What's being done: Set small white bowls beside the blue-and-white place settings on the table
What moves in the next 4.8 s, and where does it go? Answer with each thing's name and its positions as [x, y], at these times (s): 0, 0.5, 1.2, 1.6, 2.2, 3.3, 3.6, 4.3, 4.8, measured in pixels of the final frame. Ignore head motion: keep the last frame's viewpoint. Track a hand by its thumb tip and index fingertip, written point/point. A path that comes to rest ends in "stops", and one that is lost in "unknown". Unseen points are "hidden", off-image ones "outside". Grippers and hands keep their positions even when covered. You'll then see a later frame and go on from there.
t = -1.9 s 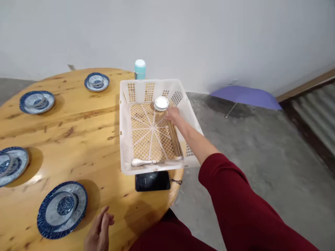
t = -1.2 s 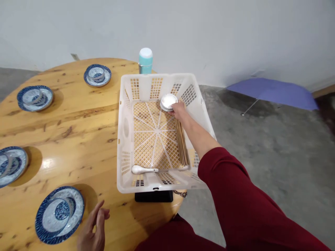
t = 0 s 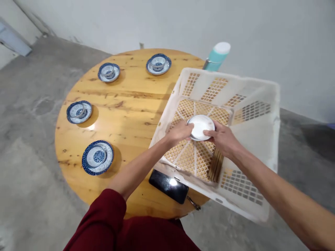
small white bowl: [200, 127] [160, 106] [120, 113] [124, 108] [123, 104] [119, 114] [118, 118] [124, 181] [126, 176]
left hand: [194, 124]/[195, 126] [152, 107]/[154, 108] [116, 115]/[118, 114] [119, 109]/[121, 108] [116, 104]/[119, 104] unknown
right hand: [201, 130]/[200, 120] [162, 111]/[162, 102] [124, 118]/[125, 113] [128, 112]/[129, 108] [128, 106]/[130, 106] unknown

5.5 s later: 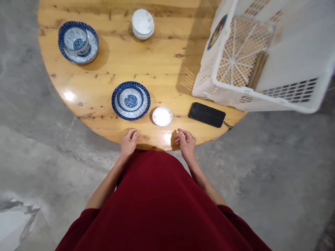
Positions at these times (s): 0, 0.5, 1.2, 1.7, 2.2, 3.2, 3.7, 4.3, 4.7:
left hand: [137, 133]/[138, 132] [131, 147]/[131, 146] [121, 151]/[122, 148] [110, 151]/[111, 148] [105, 151]/[107, 147] [60, 161]/[67, 156] [48, 141]/[58, 139] [44, 86]/[55, 90] [37, 52]/[47, 60]
right hand: [180, 131]/[178, 131] [174, 128]/[173, 126] [166, 123]/[166, 120] [165, 123]/[165, 120] [165, 122]/[165, 120] [111, 146]/[115, 142] [85, 132]/[88, 129] [79, 98]/[82, 98] [85, 87]/[90, 89]

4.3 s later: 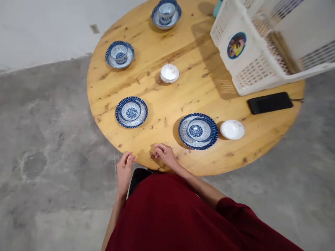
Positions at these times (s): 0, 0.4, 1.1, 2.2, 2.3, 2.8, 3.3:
left hand: [132, 155]/[133, 154] [116, 132]/[117, 133] [112, 97]/[114, 99] [118, 104]/[117, 110] [118, 104]/[118, 109] [119, 103]/[120, 108] unknown
right hand: [156, 149]/[153, 148] [158, 138]/[157, 137] [143, 129]/[145, 129] [139, 119]/[139, 124] [139, 119]/[139, 124] [139, 117]/[138, 123] [142, 116]/[139, 120]

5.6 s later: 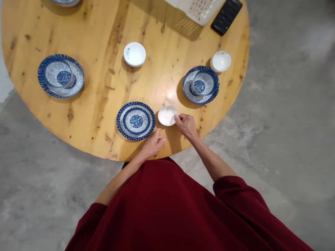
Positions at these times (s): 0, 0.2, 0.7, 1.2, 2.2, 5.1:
small white bowl: [135, 54] [135, 54] [135, 54] [135, 54] [135, 54] [139, 63]

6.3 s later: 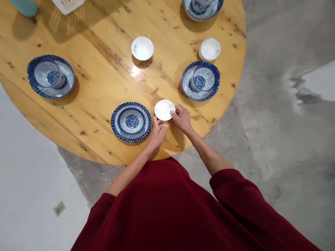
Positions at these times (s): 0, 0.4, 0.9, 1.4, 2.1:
small white bowl: [142, 49] [142, 49] [142, 49] [128, 68] [108, 93]
left hand: [168, 124]/[161, 114] [166, 124]/[162, 113] [163, 134]/[159, 128] [144, 151]/[143, 146] [93, 128]/[99, 128]
right hand: [171, 112]/[169, 109] [171, 113]/[167, 109] [171, 98]/[172, 96] unknown

